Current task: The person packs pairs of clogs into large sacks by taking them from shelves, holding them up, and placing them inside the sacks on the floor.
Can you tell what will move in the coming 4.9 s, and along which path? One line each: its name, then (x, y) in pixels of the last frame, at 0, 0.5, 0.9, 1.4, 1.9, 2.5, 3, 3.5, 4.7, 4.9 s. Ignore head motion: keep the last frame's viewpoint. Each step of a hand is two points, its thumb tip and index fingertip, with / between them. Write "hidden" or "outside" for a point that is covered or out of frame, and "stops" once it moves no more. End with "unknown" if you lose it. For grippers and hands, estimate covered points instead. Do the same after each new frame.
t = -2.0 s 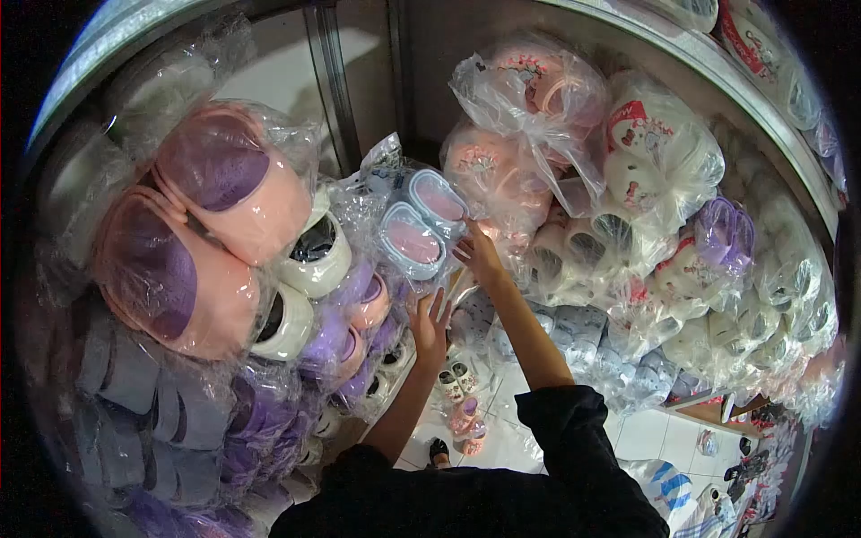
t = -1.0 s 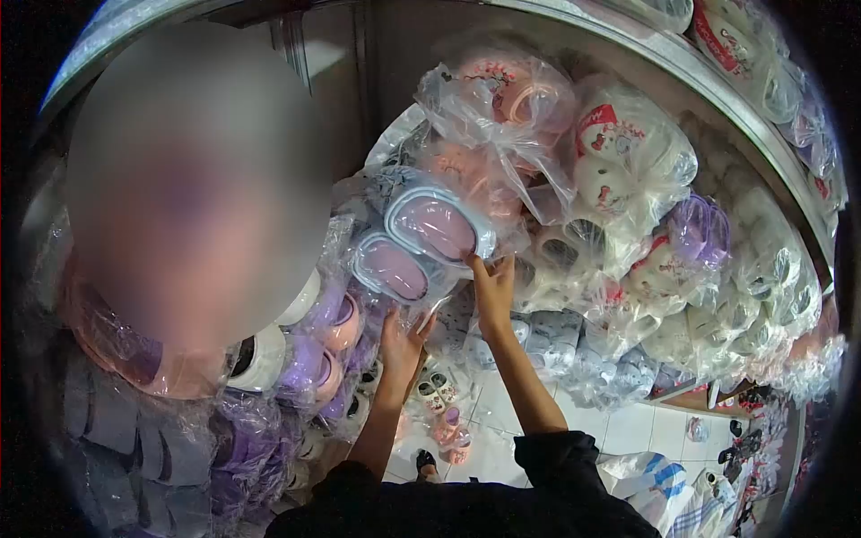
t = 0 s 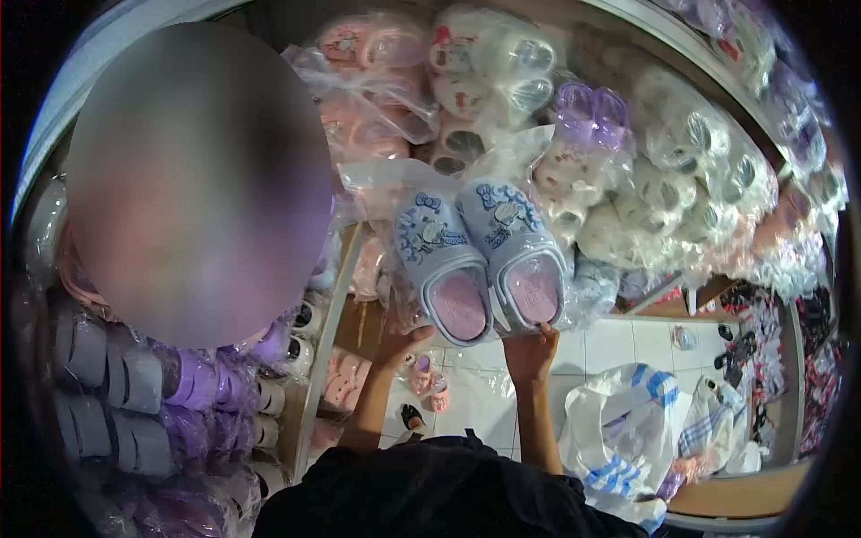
bagged light blue clogs: (479, 258) (544, 353) (569, 430) (567, 470) (592, 490) (638, 466) (631, 452) (639, 439) (625, 437) (625, 437)
left hand: (427, 328)/(396, 283) (486, 405)/(474, 358) (529, 438)/(541, 389) (537, 458)/(568, 428) (590, 471)/(610, 449) (644, 447)/(640, 438) (639, 431)/(633, 422) (648, 426)/(644, 418) (647, 430)/(652, 414) (677, 431)/(687, 411)
right hand: (547, 321)/(533, 309) (633, 439)/(603, 392) (629, 512)/(608, 467) (580, 526)/(593, 508) (589, 527)/(597, 524) (646, 494)/(645, 490) (640, 475)/(636, 473) (643, 459)/(641, 458) (654, 460)/(666, 460) (676, 455)/(688, 453)

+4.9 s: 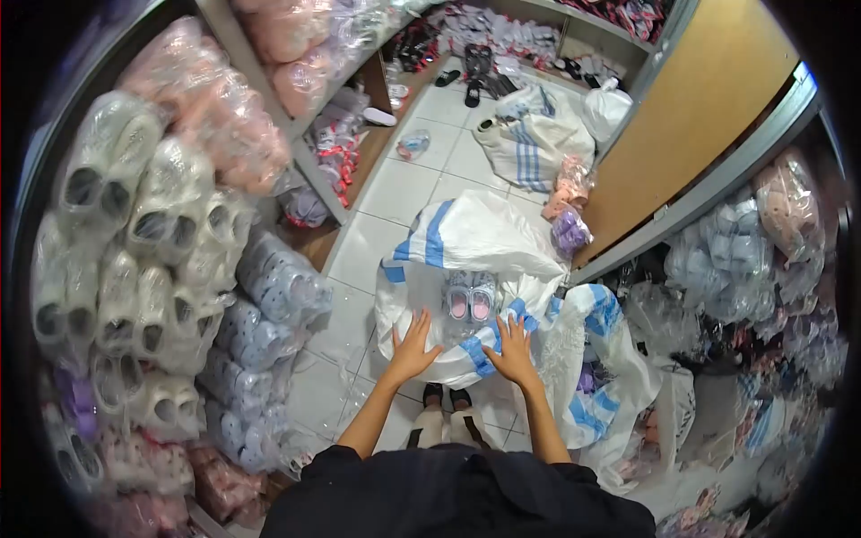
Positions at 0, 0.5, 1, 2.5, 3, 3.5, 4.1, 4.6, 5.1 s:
left hand: (441, 350)/(425, 313) (417, 432)/(377, 399) outside/(290, 534) outside outside outside outside outside outside
right hand: (483, 353)/(500, 322) (423, 410)/(410, 364) (326, 521)/(285, 495) outside outside/(165, 527) outside/(163, 527) outside/(171, 528) (206, 535)/(203, 525) outside/(223, 535)

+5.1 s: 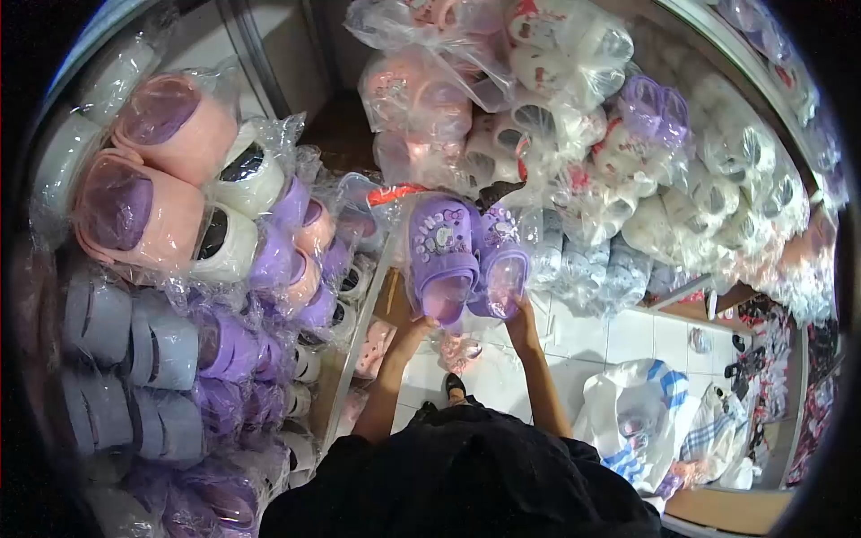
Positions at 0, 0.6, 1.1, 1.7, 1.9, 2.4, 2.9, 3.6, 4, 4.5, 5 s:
bagged purple clogs: (470, 258) (496, 301) (530, 318) (610, 448) (606, 487) outside outside outside outside outside outside
left hand: (432, 320)/(434, 308) (438, 351)/(435, 321) (460, 347)/(461, 325) (577, 446)/(583, 438) (583, 482)/(587, 478) (580, 535)/(578, 535) outside outside outside outside outside/(582, 536)
right hand: (514, 300)/(512, 279) (533, 366)/(530, 338) (549, 393)/(554, 364) (596, 514)/(610, 497) outside/(597, 533) outside outside outside outside outside outside

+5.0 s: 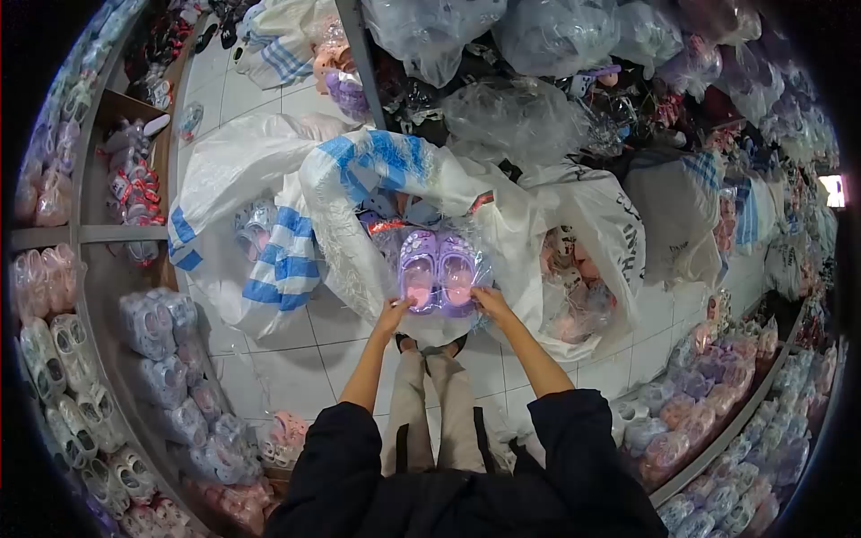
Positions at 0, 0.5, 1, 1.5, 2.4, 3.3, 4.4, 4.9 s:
bagged purple clogs: (437, 270) (422, 228) stops
left hand: (412, 297)/(397, 299) (397, 282)/(371, 274) (398, 302)/(373, 291) (459, 348)/(430, 302) (514, 517)/(557, 487) outside outside outside
right hand: (471, 288)/(470, 294) (456, 283)/(468, 266) (448, 292)/(457, 276) (485, 352)/(510, 311) (515, 518)/(556, 508) unknown

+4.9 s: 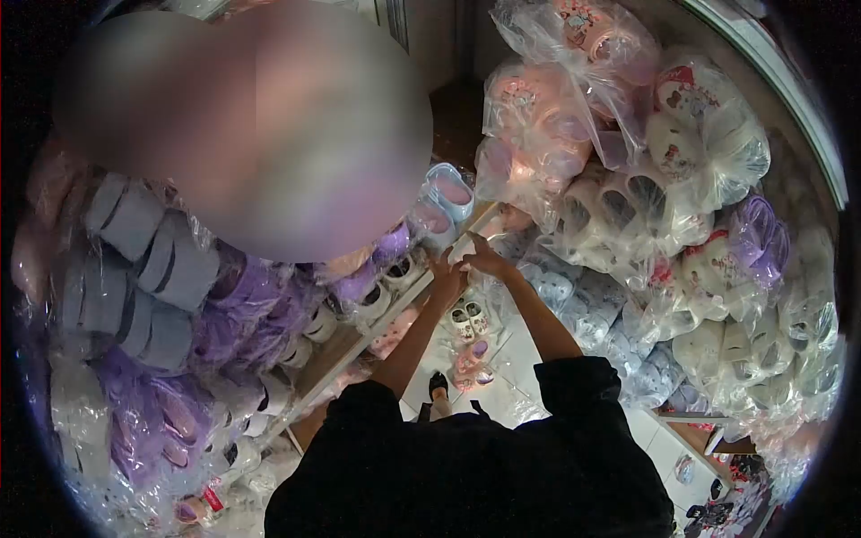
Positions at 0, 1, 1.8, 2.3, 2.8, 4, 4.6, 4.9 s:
bagged light blue clogs: (440, 202) (460, 228) (481, 266) (524, 333) (569, 444) outside outside outside
left hand: (463, 271)/(461, 258) (451, 287)/(437, 278) (462, 316)/(459, 302) (482, 373)/(489, 352) (514, 456)/(527, 445) outside outside outside
right hand: (460, 259)/(470, 231) (495, 241)/(492, 239) (517, 305)/(514, 303) (538, 384)/(536, 378) (558, 522)/(567, 493) outside outside outside

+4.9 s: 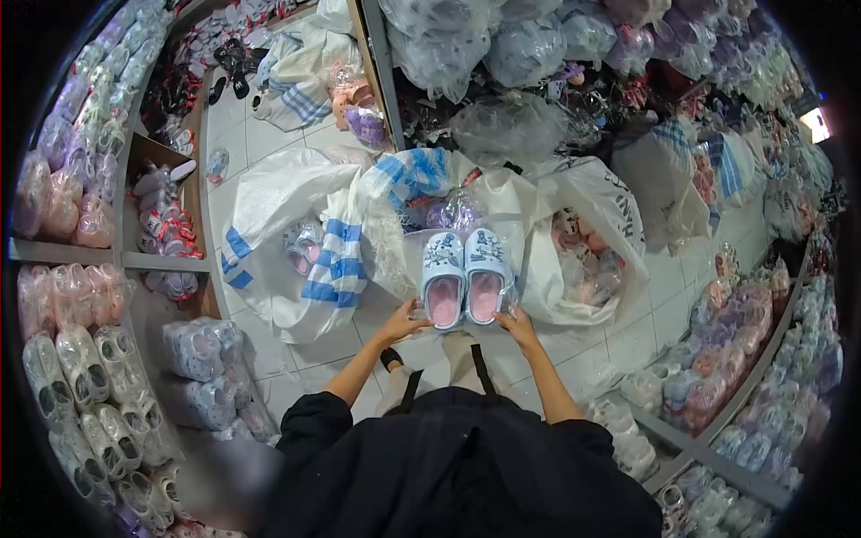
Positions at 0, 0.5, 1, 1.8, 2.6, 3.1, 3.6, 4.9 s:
bagged light blue clogs: (464, 277) (463, 255) (454, 234) (454, 234) (454, 234) (454, 234) hidden hidden
left hand: (433, 324)/(422, 301) (439, 283)/(432, 267) (436, 265)/(419, 243) (438, 277)/(414, 256) (346, 442)/(310, 434) (345, 521)/(318, 525) outside unknown
right hand: (495, 315)/(502, 303) (488, 275)/(492, 272) (478, 266)/(492, 253) (449, 271)/(458, 241) (343, 433)/(314, 407) unknown

